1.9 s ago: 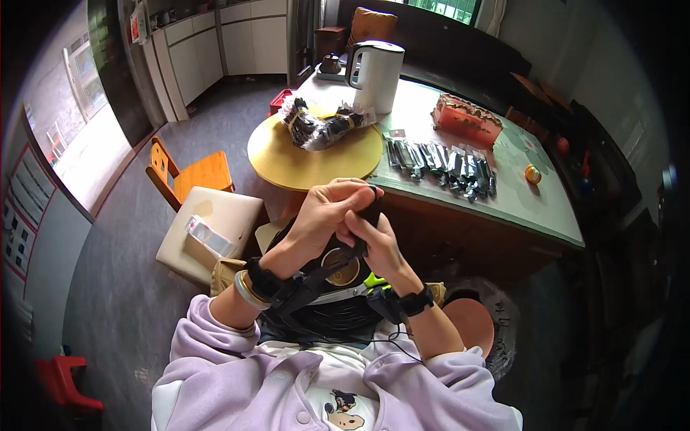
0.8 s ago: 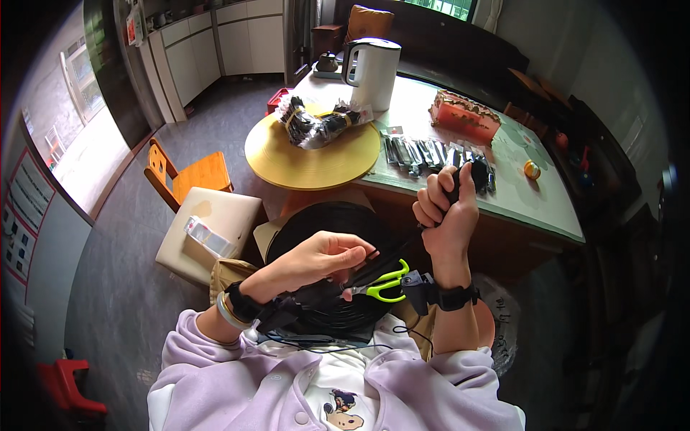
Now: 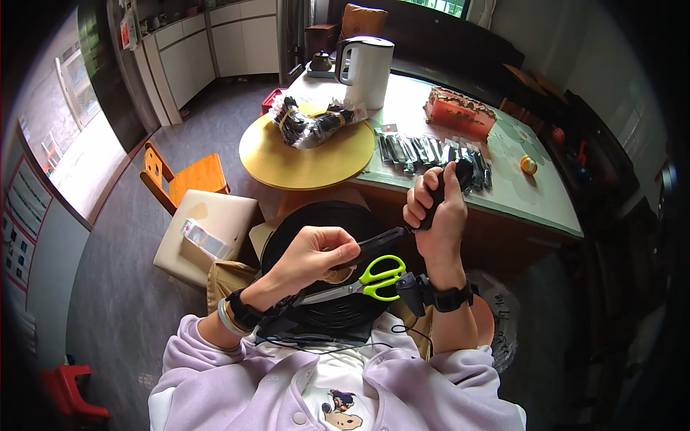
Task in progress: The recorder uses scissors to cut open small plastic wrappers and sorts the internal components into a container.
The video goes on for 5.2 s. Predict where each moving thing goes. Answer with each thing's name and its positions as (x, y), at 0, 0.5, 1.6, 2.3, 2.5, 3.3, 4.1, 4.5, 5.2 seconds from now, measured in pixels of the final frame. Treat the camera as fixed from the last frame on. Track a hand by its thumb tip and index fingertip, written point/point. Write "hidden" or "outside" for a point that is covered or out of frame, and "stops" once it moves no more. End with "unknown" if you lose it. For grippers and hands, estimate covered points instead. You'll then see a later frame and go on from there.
black elastic band bundle: (440, 191) (448, 193) (459, 203) (463, 206) (461, 206) (458, 204) (351, 259) (360, 253) (399, 208)
left hand: (359, 248)/(358, 258) (361, 249)/(371, 248) (367, 268)/(356, 273) (352, 240)/(352, 254) (350, 239)/(357, 256) (355, 248)/(357, 255) (347, 251)/(351, 262) (330, 272)/(342, 267) (357, 261)/(367, 247)
right hand: (455, 164)/(434, 185) (467, 164)/(444, 189) (482, 183)/(445, 206) (484, 187)/(447, 209) (483, 190)/(445, 210) (452, 189)/(426, 208) (350, 270)/(364, 247) (359, 267)/(357, 247) (406, 179)/(393, 205)

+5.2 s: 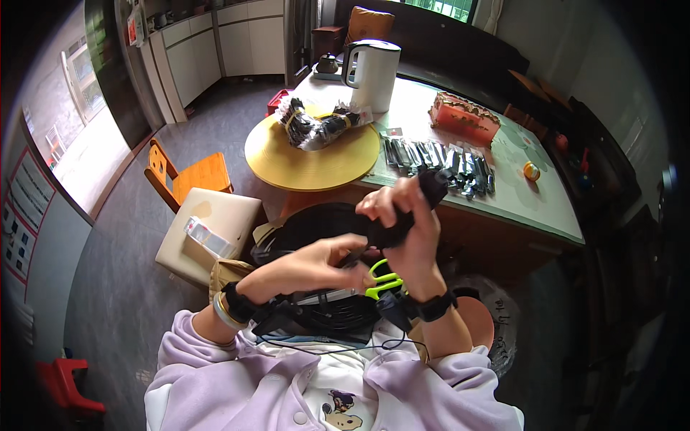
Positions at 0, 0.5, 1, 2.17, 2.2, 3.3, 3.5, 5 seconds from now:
black elastic band bundle: (405, 211) (467, 189) (425, 192) (360, 264) (360, 263) (352, 264) (352, 267) (363, 240)
left hand: (363, 263)/(373, 249) (334, 285)/(347, 290) (351, 273)/(363, 265) (347, 249)/(357, 221) (347, 246)/(356, 217) (345, 253)/(351, 237) (343, 252)/(347, 239) (327, 228)/(331, 224)
right hand: (414, 183)/(400, 208) (481, 161)/(466, 177) (426, 178)/(415, 202) (352, 269)/(361, 292) (352, 268)/(361, 291) (337, 269)/(355, 290) (337, 273)/(357, 291) (351, 256)/(339, 258)

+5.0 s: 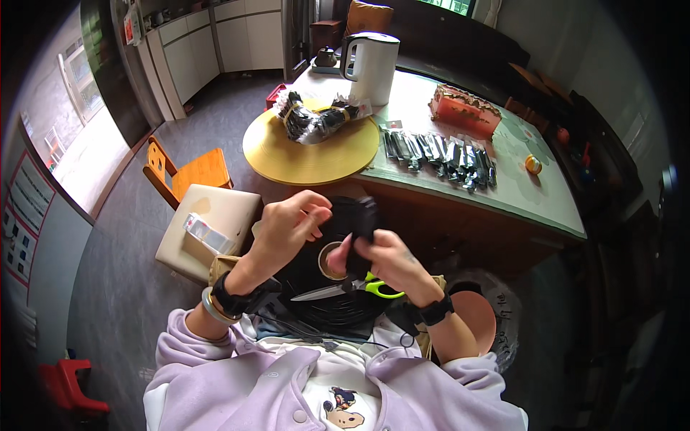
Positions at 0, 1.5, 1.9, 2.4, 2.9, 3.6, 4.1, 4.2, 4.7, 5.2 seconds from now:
black elastic band bundle: (362, 235) (378, 242) (387, 230) (391, 227) (395, 228) (339, 263) (322, 267) (324, 258) (328, 254) (325, 246)
left hand: (326, 223)/(329, 219) (355, 268)/(353, 263) (354, 265)/(352, 254) (358, 256)/(350, 245) (360, 254)/(351, 249) (329, 255)/(330, 242) (311, 249)/(313, 245) (282, 248)/(284, 245) (240, 283)/(242, 280) (298, 232)/(299, 231)
right hand: (350, 251)/(338, 253) (388, 229)/(363, 221) (389, 221)/(373, 216) (392, 216)/(379, 209) (404, 220)/(389, 208) (333, 271)/(331, 275) (326, 268)/(326, 276) (331, 263)/(330, 272) (331, 260)/(331, 271) (326, 244)/(320, 251)

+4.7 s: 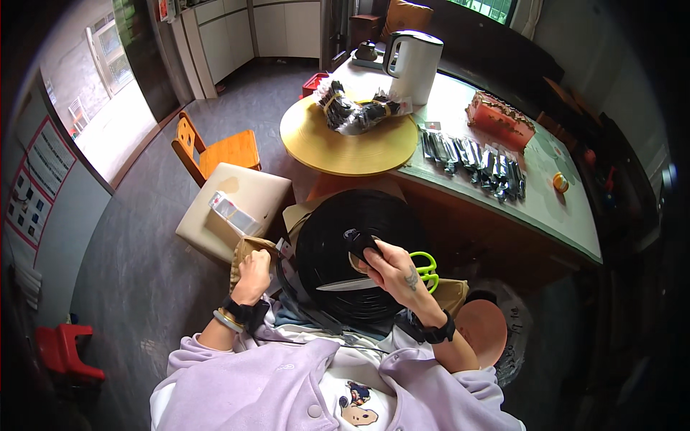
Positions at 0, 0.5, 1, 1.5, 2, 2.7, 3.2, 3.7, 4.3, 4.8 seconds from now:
black elastic band bundle: (362, 246) (362, 237) (397, 212) (374, 244) (380, 244) (380, 245) (377, 243) (378, 242) (374, 243) (392, 234)
clear plastic bag with white header: hidden (361, 196) (388, 212) (332, 207) (346, 221) (338, 221) (338, 216) (334, 221) (334, 216) (338, 210)
left hand: (262, 266)/(264, 264) (334, 220)/(335, 219) (367, 255)/(371, 246) (345, 217)/(341, 219) (354, 229)/(353, 235) (351, 230)/(357, 238) (358, 238)/(356, 235) (362, 244)/(364, 240) (359, 234)/(363, 236) (369, 269)/(367, 267)
right hand: (365, 252)/(362, 263) (363, 235)/(355, 241) (398, 211)/(391, 217) (380, 240)/(375, 233) (378, 244)/(371, 236) (381, 248)/(378, 240) (381, 248)/(374, 232) (383, 247)/(377, 235) (372, 243)/(370, 220) (384, 238)/(384, 231)

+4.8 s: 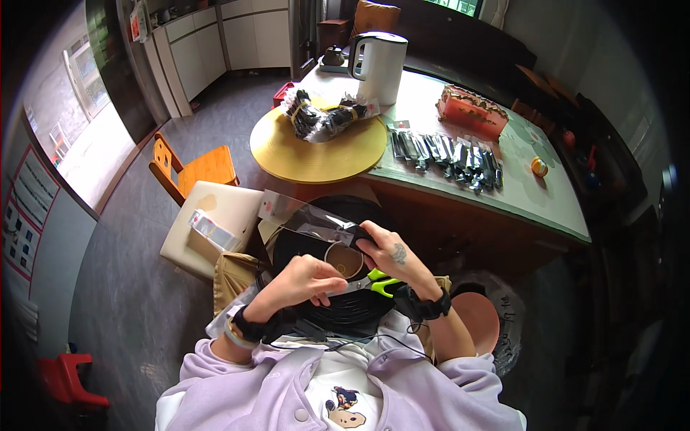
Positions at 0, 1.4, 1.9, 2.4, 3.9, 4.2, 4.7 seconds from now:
black elastic band bundle: (364, 237) (355, 272) (362, 276) (365, 276) (339, 262) (339, 262) (296, 264)
clear plastic bag with white header: (308, 219) (304, 272) (296, 274) (311, 286) (285, 262) (285, 264) (280, 266)
left hand: (344, 274)/(343, 272) (356, 255)/(350, 254) (359, 263)/(356, 259) (358, 260)/(354, 257) (346, 247)/(338, 248) (347, 245)/(338, 248) (341, 243)/(338, 245)
right hand: (356, 242)/(356, 235) (355, 273)/(349, 238) (356, 281)/(355, 265) (360, 283)/(358, 271) (363, 259)/(362, 255) (364, 259)/(362, 257) (345, 260)/(342, 254)

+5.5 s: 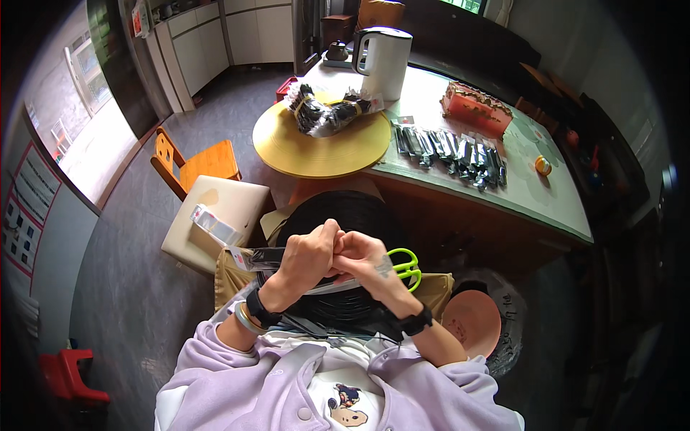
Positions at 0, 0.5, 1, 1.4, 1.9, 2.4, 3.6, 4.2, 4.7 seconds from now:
black elastic band bundle: (282, 259) (336, 247) (348, 235) (344, 238) (340, 236) (338, 238) (330, 233) (330, 234) (335, 236)
clear plastic bag with white header: (278, 259) (335, 237) (348, 231) (345, 232) (340, 232) stops
left hand: (337, 236)/(333, 238) (376, 303)/(381, 293) (346, 268)/(349, 276) (341, 273)/(347, 278) (339, 273)/(348, 276) (342, 272)/(348, 277) (322, 265)/(311, 248) (327, 269)/(317, 246) (331, 269)/(316, 244)
right hand: (334, 256)/(339, 251) (342, 257)/(339, 262) (358, 245)/(354, 232) (339, 273)/(336, 254) (342, 268)/(339, 255) (351, 284)/(352, 279) (476, 293)/(481, 296) (484, 314)/(488, 316) (482, 283)/(484, 287)

